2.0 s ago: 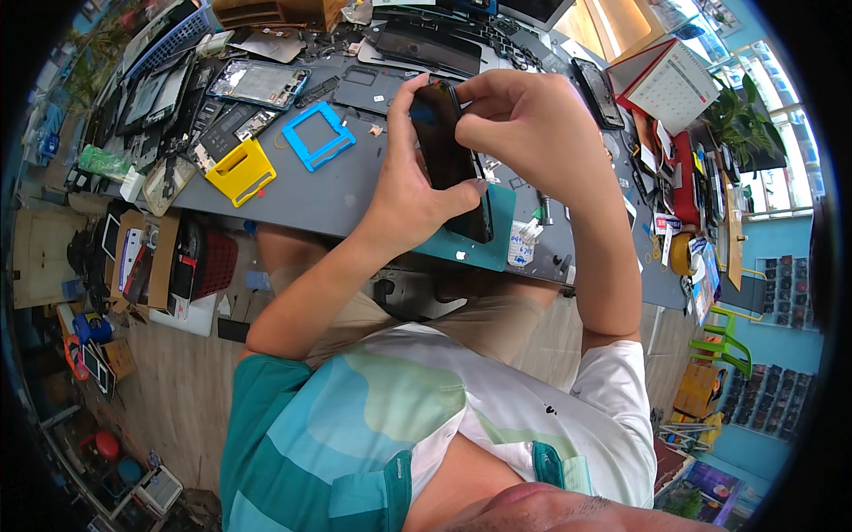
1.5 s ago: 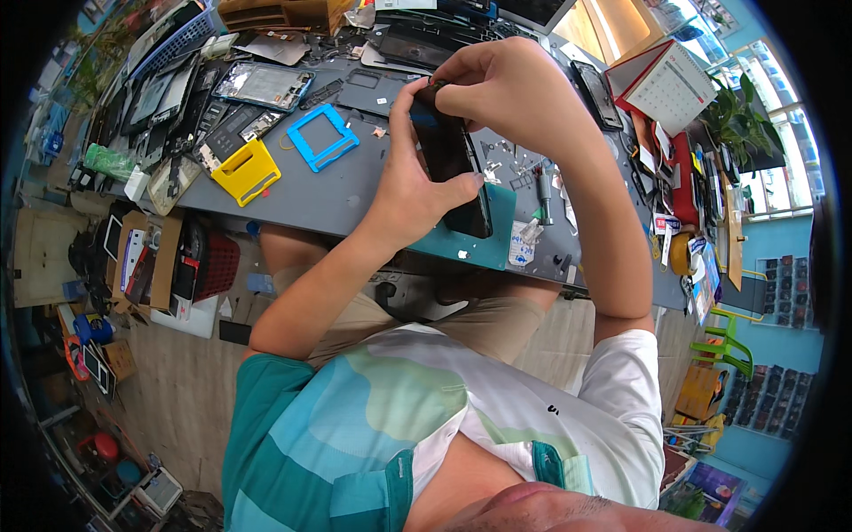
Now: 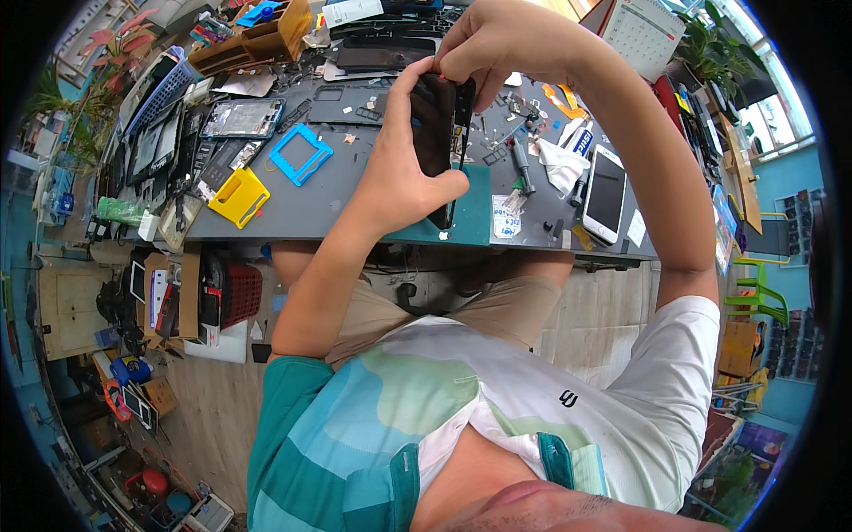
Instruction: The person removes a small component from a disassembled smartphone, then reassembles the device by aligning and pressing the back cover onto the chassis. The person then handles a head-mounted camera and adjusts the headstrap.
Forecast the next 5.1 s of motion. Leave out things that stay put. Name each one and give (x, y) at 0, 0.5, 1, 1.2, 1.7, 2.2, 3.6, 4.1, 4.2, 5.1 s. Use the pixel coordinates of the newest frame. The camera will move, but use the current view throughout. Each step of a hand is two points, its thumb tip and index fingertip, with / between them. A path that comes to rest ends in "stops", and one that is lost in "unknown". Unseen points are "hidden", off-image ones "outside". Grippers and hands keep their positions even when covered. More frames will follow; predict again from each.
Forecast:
smartphone chassis with screen and battery: (434, 140) (414, 145) (394, 150) (378, 155) (364, 185) (372, 208) (374, 208) (361, 206) (364, 206) (398, 209)
black phone mid-frame housing: (461, 144) (444, 143) (439, 149) (450, 146) (467, 178) (460, 192) (461, 180) (425, 160) stops
left hand: (449, 172)/(426, 65) (418, 154)/(413, 64) (393, 145)/(387, 70) (379, 141)/(366, 70) (342, 163)/(382, 102) (348, 191)/(392, 123) (357, 203)/(399, 134) (293, 160)/(343, 114) (316, 156)/(345, 117) (382, 179)/(364, 148)
right hand: (454, 76)/(450, 88) (452, 73)/(453, 78) (452, 82)/(462, 96) (463, 78)/(473, 93) (488, 107)/(467, 101) (451, 134)/(436, 127) (499, 179)/(494, 166) (496, 180)/(492, 168) (492, 184)/(488, 171) (418, 209)/(408, 202)

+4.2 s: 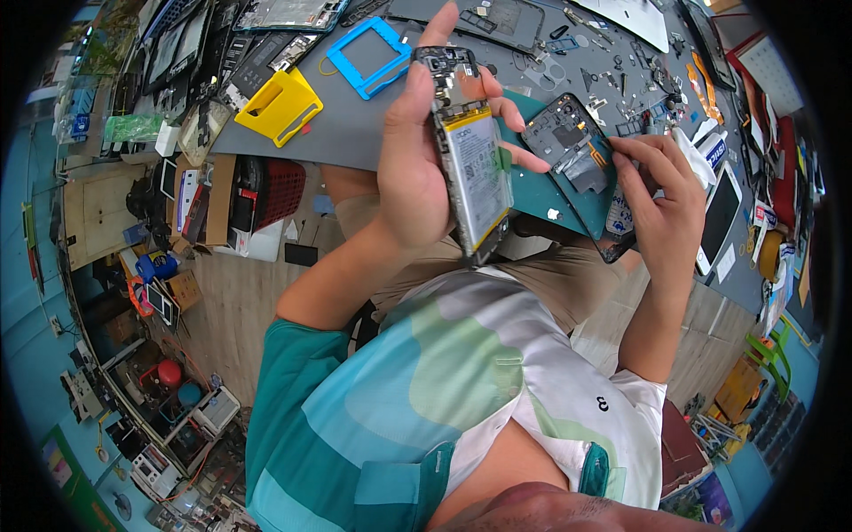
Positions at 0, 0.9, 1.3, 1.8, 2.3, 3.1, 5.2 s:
smartphone chassis with screen and battery: (467, 154) (521, 179) (527, 180) (528, 185) (531, 187) (528, 182) (524, 188)
left hand: (408, 69)/(452, 17) (509, 129)/(483, 71) (522, 133)/(489, 69) (518, 134)/(496, 71) (517, 134)/(496, 72) (523, 136)/(494, 76) (535, 150)/(496, 77)
right hand: (619, 161)/(619, 143) (549, 188)/(536, 172) (552, 192)/(543, 177) (557, 191)/(547, 177) (559, 189)/(548, 174) (558, 191)/(548, 176) (559, 196)/(546, 180)

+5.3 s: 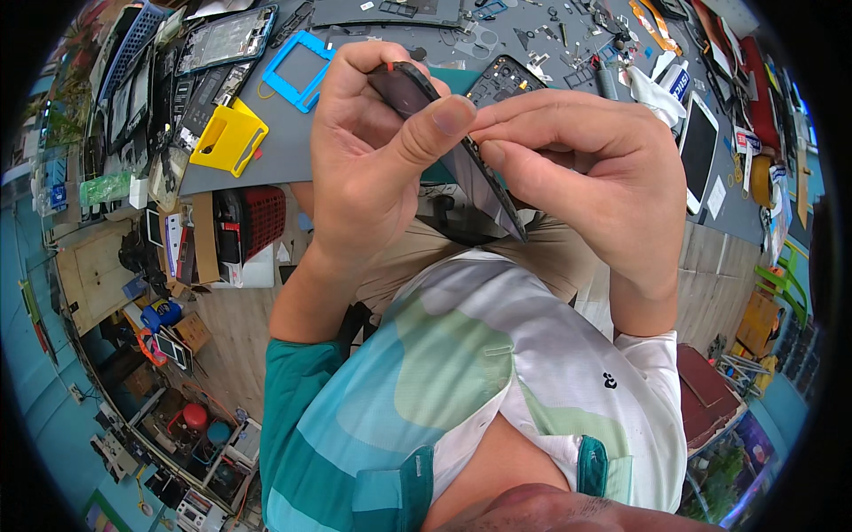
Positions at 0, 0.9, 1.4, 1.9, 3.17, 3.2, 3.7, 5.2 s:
smartphone chassis with screen and battery: (459, 156) (456, 145) (451, 139) (444, 146) (422, 139) (421, 141) (431, 144) (444, 141)
left hand: (455, 115)/(404, 55) (444, 104)/(400, 46) (422, 93)/(396, 46) (394, 89)/(382, 50) (368, 59)/(396, 46) (368, 61)/(396, 50) (373, 79)/(393, 58) (393, 45)/(391, 46)
right hand: (501, 157)/(484, 143) (498, 150)/(479, 132) (491, 147)/(470, 126) (523, 140)/(511, 126) (623, 145)/(632, 134) (623, 147)/(632, 136) (617, 159)/(635, 137) (703, 45)/(705, 24)

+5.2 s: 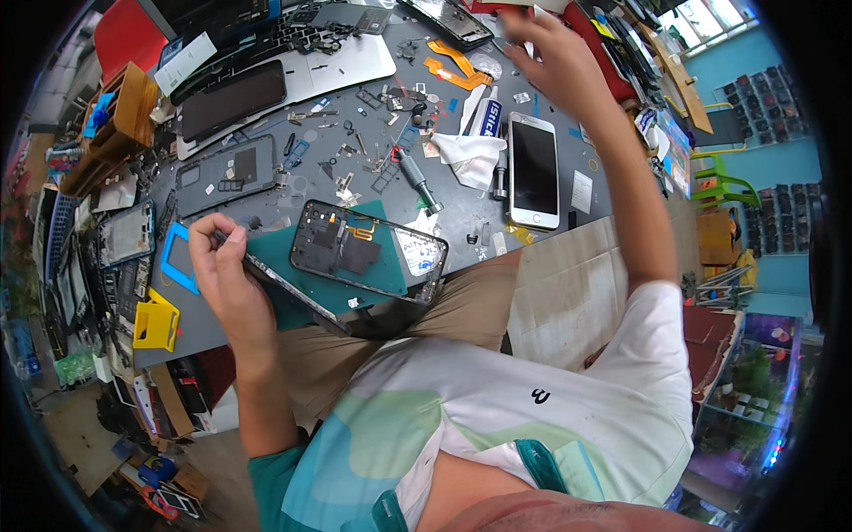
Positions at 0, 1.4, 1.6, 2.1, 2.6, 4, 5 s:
smartphone chassis with screen and battery: (296, 293) (299, 281) (298, 283) (297, 284) (300, 275) (293, 282) hidden
black phone mid-frame housing: (367, 251) (367, 251) (367, 251) (367, 251) (367, 251) (367, 251) (348, 245)
left hand: (231, 234)/(232, 232) (256, 222)/(243, 216) (250, 224)/(240, 222) (246, 232)/(236, 224) (252, 222)/(244, 215) (239, 231)/(232, 219) unknown
right hand: (508, 57)/(503, 33) (505, 30)/(503, 19) (488, 50)/(491, 34) (420, 212)/(414, 198) (395, 220)/(389, 206) (383, 224)/(377, 210) (375, 211)/(377, 205)

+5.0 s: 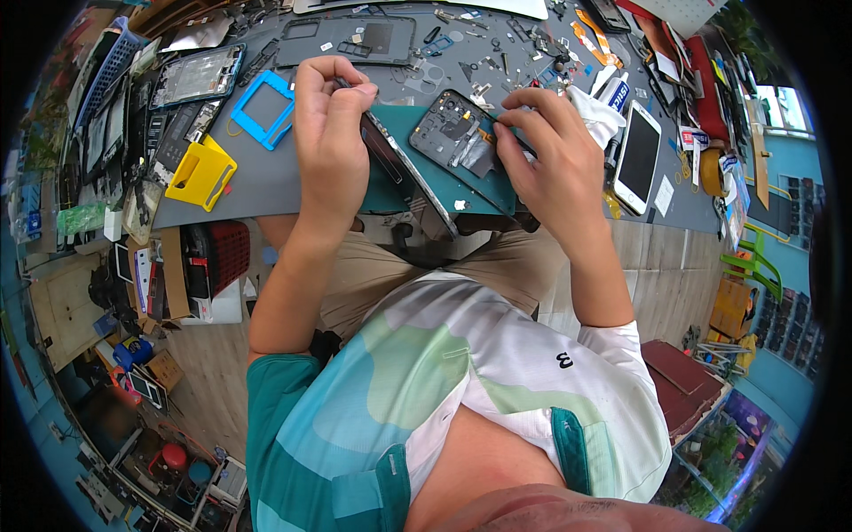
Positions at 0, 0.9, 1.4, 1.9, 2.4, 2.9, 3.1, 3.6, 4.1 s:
smartphone chassis with screen and battery: hidden (393, 171) (390, 173) (392, 172) (391, 171) (401, 171) (402, 174) (385, 169) (365, 161)
black phone mid-frame housing: (471, 149) (483, 154) (416, 157) stops
right hand: (506, 128)/(513, 123) (515, 134)/(519, 123) (525, 138)/(534, 128) (522, 133)/(506, 135) (525, 132)/(503, 130) (422, 122)/(416, 115) (420, 123)/(417, 116) (426, 120)/(423, 108) (461, 185)/(468, 124)

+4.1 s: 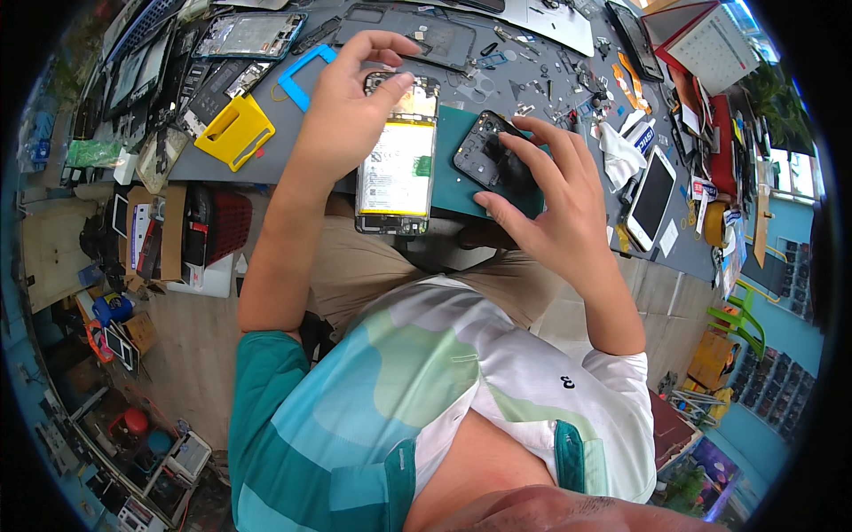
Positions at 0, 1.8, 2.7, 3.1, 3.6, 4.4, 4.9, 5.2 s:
smartphone chassis with screen and battery: (398, 156) (394, 124) stops
left hand: (412, 82)/(414, 52) (104, 358)/(89, 292) (323, 409)/(323, 412) (341, 416)/(340, 413) (342, 409)/(339, 398) (358, 381)/(353, 375) (338, 406)/(336, 400) (350, 402)/(335, 390)

